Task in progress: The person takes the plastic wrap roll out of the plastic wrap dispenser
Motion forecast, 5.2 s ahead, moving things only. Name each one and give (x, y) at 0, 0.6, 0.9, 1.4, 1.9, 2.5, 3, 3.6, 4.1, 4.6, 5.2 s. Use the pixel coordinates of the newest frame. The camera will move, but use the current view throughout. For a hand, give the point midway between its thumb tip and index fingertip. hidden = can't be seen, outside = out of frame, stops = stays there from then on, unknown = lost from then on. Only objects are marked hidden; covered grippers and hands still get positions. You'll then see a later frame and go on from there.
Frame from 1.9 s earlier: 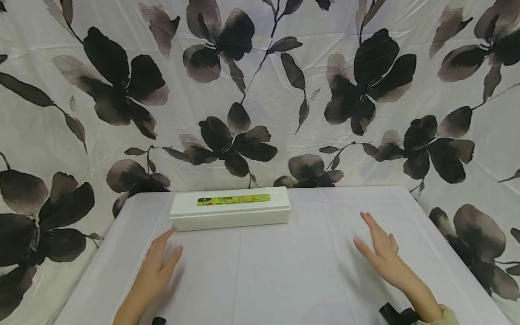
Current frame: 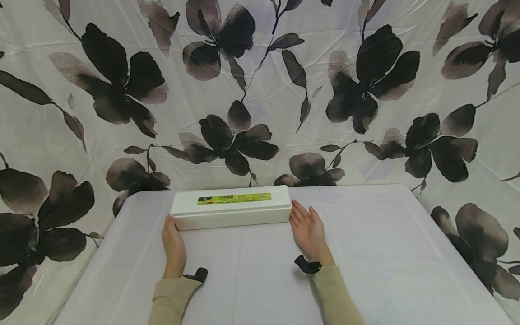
white plastic wrap dispenser box: (232, 217) (232, 216) (233, 216) (235, 217) (247, 219) (254, 222) (262, 224) (269, 228) (273, 232) (277, 241) (280, 249)
white dispenser lid with green label: (232, 200) (233, 199) (233, 199) (235, 200) (248, 202) (254, 205) (263, 207) (269, 210) (273, 215) (278, 222) (280, 231)
left hand: (165, 212) (170, 211) (171, 212) (171, 212) (180, 214) (181, 215) (190, 215) (199, 219) (203, 223) (208, 235) (209, 252)
right hand: (293, 202) (294, 205) (295, 205) (294, 205) (305, 208) (311, 212) (320, 214) (322, 215) (325, 219) (331, 226) (335, 234)

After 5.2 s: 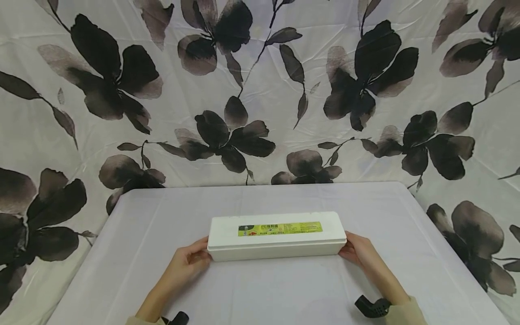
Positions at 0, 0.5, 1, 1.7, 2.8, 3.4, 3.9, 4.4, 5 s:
left hand: (205, 251) (207, 259) (209, 248) (216, 241) stops
right hand: (332, 232) (333, 237) (327, 225) (274, 237) (258, 239) (250, 239) stops

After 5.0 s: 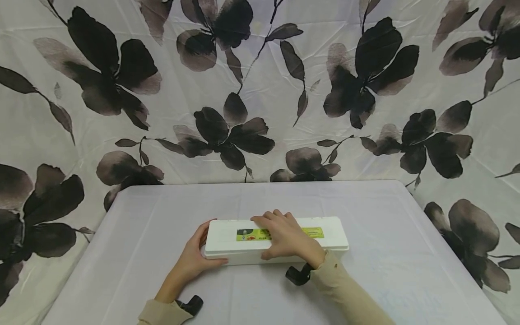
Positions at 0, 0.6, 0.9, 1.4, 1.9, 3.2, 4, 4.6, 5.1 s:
white dispenser lid with green label: (277, 235) (278, 236) (278, 234) (278, 229) (281, 215) (317, 174) (361, 178) (388, 189) (405, 198)
right hand: (249, 237) (249, 237) (250, 235) (251, 231) (253, 218) (293, 169) (335, 165) (360, 174) (377, 184)

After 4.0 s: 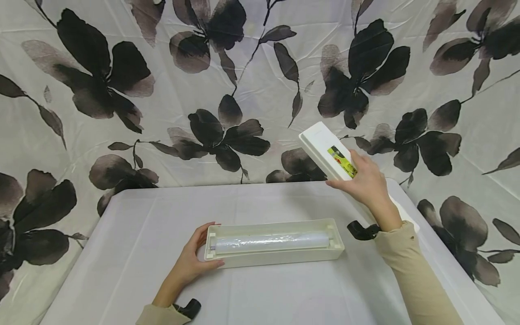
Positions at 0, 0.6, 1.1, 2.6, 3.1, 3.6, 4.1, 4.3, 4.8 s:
white dispenser lid with green label: (356, 178) (381, 188) (399, 197) (420, 230) stops
right hand: (329, 165) (354, 173) (371, 183) (396, 216) (395, 218) (393, 215) (394, 213) (393, 214) (395, 209)

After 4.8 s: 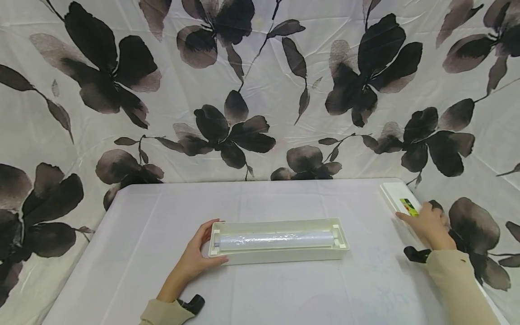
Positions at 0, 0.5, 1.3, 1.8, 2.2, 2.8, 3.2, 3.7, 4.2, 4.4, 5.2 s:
right hand: (403, 210) (398, 197) (372, 184) (361, 187) (352, 193) (341, 198) (331, 204) (316, 217) (307, 226) (306, 228) (300, 234)

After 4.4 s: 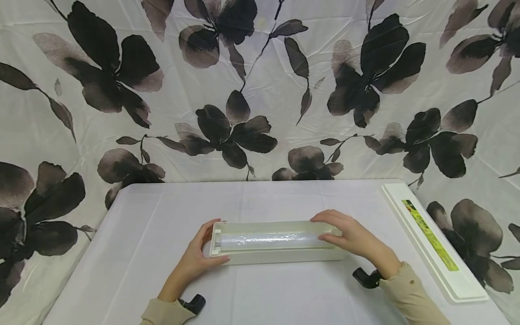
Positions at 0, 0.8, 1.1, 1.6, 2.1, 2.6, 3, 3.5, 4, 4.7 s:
right hand: (307, 229) (301, 235) (300, 236) (299, 237) (300, 240) (300, 241) (300, 242) (300, 243) (300, 240) (302, 234)

